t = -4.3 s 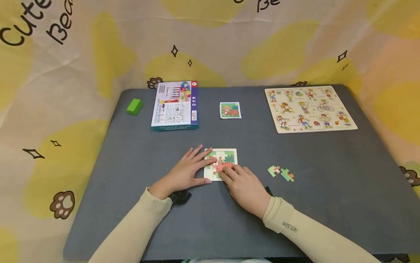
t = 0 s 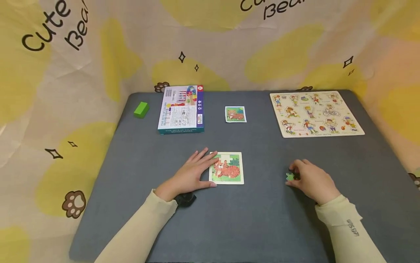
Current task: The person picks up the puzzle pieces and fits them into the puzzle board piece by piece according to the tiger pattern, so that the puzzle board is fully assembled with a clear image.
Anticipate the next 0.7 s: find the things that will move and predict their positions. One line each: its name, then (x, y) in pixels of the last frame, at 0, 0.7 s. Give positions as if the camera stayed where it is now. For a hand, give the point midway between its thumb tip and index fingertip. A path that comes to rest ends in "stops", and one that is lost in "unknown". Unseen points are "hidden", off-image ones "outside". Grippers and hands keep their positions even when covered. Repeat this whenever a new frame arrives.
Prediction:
green and orange jigsaw piece: (291, 176) (249, 153)
right hand: (284, 178) (242, 152)

